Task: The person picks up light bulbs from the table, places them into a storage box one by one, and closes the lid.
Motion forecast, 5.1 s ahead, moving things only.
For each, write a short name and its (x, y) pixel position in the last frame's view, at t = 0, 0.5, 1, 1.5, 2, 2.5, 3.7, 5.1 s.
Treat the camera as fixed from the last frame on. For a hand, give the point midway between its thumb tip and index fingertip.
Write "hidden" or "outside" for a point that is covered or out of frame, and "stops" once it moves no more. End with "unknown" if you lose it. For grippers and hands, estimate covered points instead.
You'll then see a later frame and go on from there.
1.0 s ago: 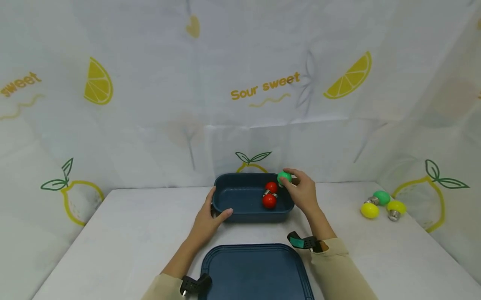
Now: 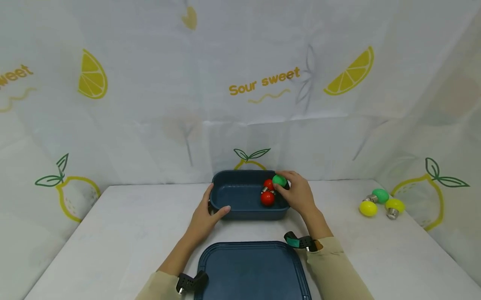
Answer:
right hand: (281, 181) (280, 184) (280, 186) (279, 185) (291, 173) (327, 172) (372, 196) (366, 202)

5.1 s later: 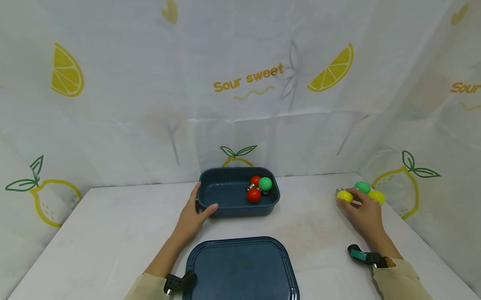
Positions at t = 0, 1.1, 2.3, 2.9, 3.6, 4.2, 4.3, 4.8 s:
yellow light bulb: (344, 197) (313, 170) (281, 163) (275, 170) (270, 180) (267, 187) (267, 187) (265, 191)
right hand: (349, 196) (318, 171) (285, 161) (278, 168) (273, 179) (269, 187) (269, 188) (267, 191)

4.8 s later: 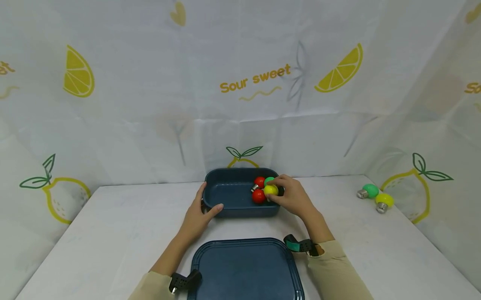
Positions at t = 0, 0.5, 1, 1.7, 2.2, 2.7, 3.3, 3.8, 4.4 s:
right hand: (273, 192) (271, 193) (271, 194) (276, 188) (320, 177) (365, 185) (384, 188) (388, 192) (392, 198)

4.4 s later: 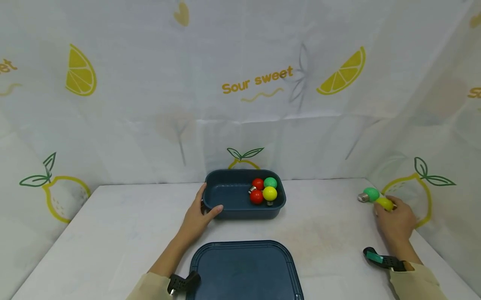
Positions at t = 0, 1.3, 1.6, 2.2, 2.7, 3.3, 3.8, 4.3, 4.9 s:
yellow light bulb: (384, 203) (374, 172) (345, 167) (301, 159) (281, 164) (271, 181) (267, 189) (262, 195) (263, 196)
right hand: (394, 202) (381, 169) (351, 163) (308, 156) (285, 162) (274, 181) (268, 189) (264, 197) (264, 198)

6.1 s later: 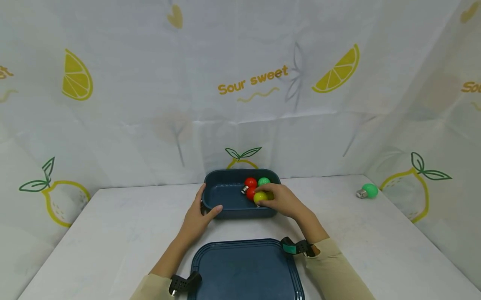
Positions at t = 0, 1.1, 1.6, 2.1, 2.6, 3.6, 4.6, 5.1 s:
green light bulb: (369, 191) (369, 191) (369, 191) (369, 191) (366, 193) (356, 189) (292, 164) (271, 164)
right hand: (261, 199) (308, 170) (356, 170) (372, 185) (369, 190) (365, 185) (301, 159) (279, 161)

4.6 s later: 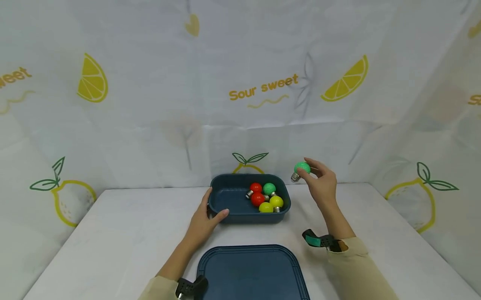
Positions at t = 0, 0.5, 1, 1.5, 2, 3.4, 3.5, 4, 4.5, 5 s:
green light bulb: (301, 170) (281, 169) (276, 179) (275, 182) (274, 184) (267, 192) stops
right hand: (308, 165) (286, 166) (280, 177) (276, 182) (275, 183) (269, 192) (269, 193) (268, 191) (282, 185) (312, 231)

